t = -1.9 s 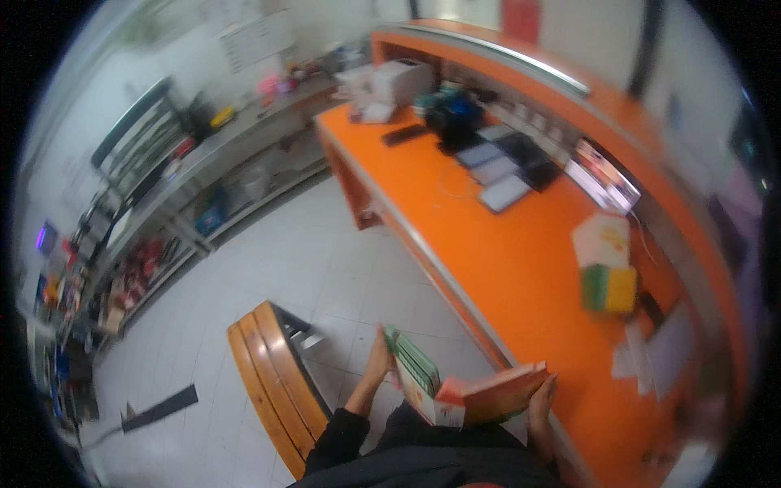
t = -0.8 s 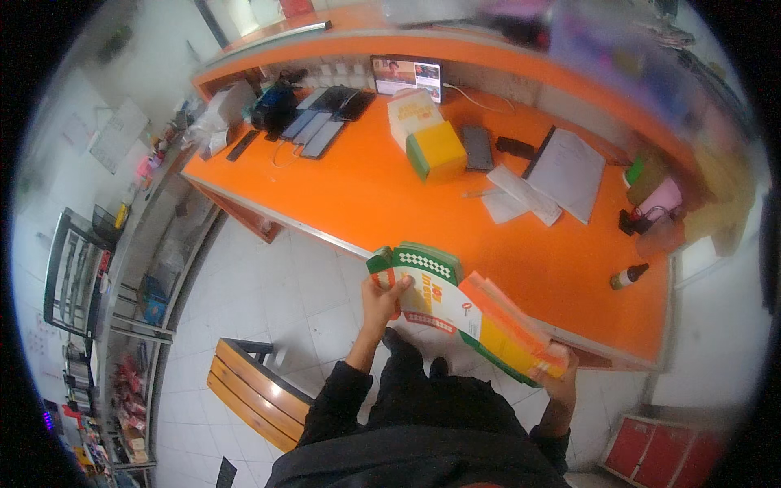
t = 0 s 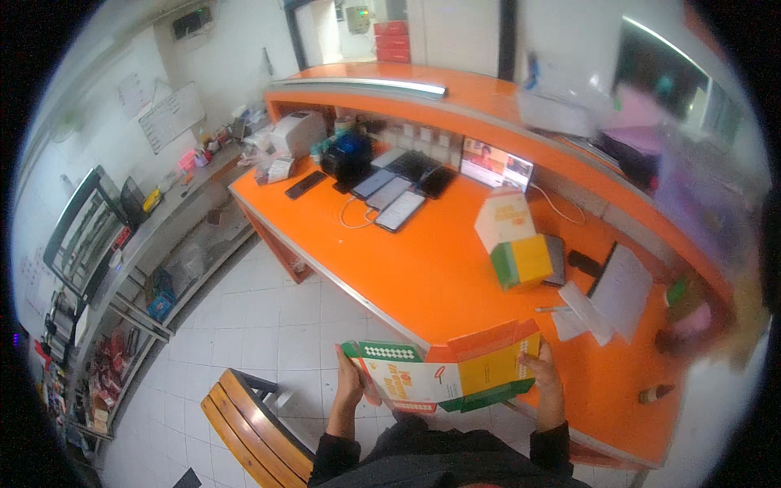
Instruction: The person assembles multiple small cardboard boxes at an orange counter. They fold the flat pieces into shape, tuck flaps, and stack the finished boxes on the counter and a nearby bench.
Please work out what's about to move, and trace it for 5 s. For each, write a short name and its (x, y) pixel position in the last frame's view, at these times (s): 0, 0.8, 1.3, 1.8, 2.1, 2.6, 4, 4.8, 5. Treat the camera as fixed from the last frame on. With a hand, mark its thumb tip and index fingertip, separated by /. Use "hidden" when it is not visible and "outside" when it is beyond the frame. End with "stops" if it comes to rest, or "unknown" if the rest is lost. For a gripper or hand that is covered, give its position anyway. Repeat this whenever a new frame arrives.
stack of flat printed cardboard box blanks: (448, 375) (382, 371) (405, 303) (342, 322) (297, 414) (322, 476) (260, 438) (246, 406) (251, 408)
left hand: (336, 344)/(365, 345) (299, 377)/(319, 373) (330, 277)/(337, 279) (294, 302)/(295, 305) (279, 403)/(261, 412) outside (213, 471)/(212, 464) (232, 447)/(232, 435) (234, 444)/(235, 435)
right hand: (524, 358)/(523, 343) (448, 339)/(446, 322) (466, 290)/(473, 279) (371, 309)/(373, 254) (309, 397)/(279, 378) (289, 444)/(288, 447) (219, 396)/(220, 402) (200, 382)/(198, 388) (209, 388)/(208, 393)

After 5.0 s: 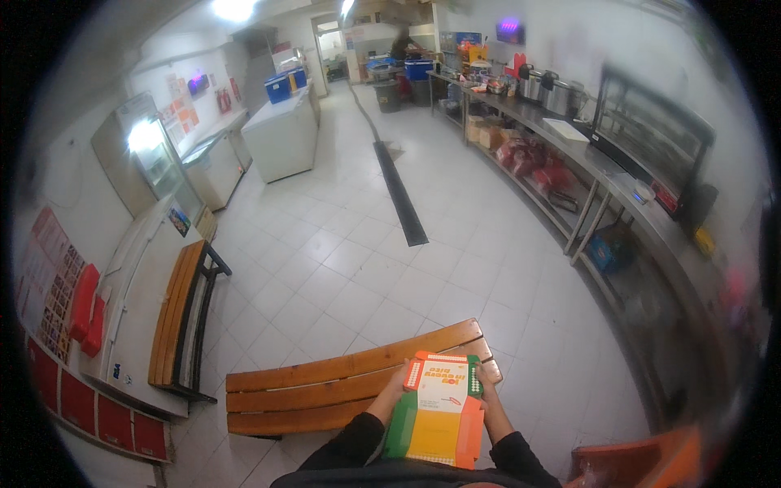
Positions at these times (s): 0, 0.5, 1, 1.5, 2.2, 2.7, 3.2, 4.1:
stack of flat printed cardboard box blanks: (439, 406) (430, 394) (409, 403) (400, 408) (407, 410) (405, 408) (407, 408) (388, 371)
left hand: (411, 358)/(424, 361) (403, 333)/(398, 324) (418, 333)/(403, 343) (411, 345)/(406, 350) (369, 375)/(400, 358) (373, 370)/(398, 348) (380, 359)/(386, 341) (365, 320)/(361, 331)
right hand: (476, 370)/(474, 360) (457, 366)/(455, 352) (433, 364)/(436, 346) (398, 331)/(409, 337) (430, 379)/(408, 361) (422, 363)/(411, 351) (428, 365)/(415, 344) (459, 374)/(447, 370)

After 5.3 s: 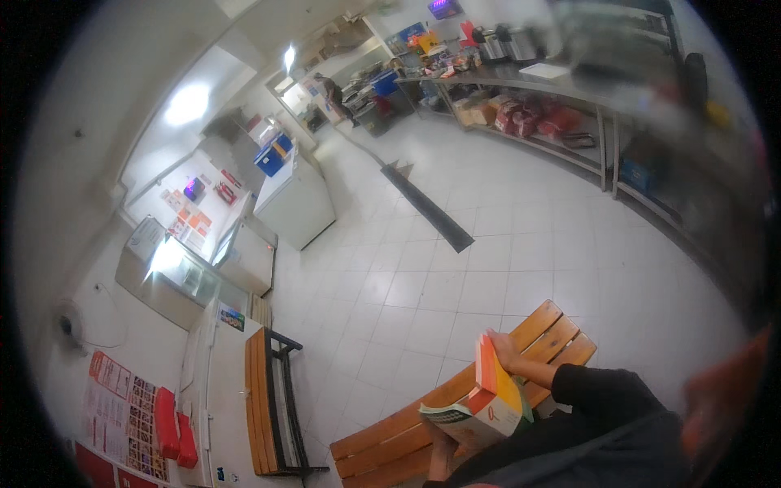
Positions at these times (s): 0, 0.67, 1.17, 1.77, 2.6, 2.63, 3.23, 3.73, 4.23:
stack of flat printed cardboard box blanks: (484, 405) (503, 386) (501, 355) (514, 388) (534, 460) (531, 461) outside outside outside
right hand: (491, 331)/(490, 348) (489, 336)/(493, 350) (544, 298)/(545, 304) (555, 366)/(552, 347) (562, 415)/(556, 411) (559, 418)/(554, 413) (500, 437)/(490, 445) outside (549, 466)/(547, 475)

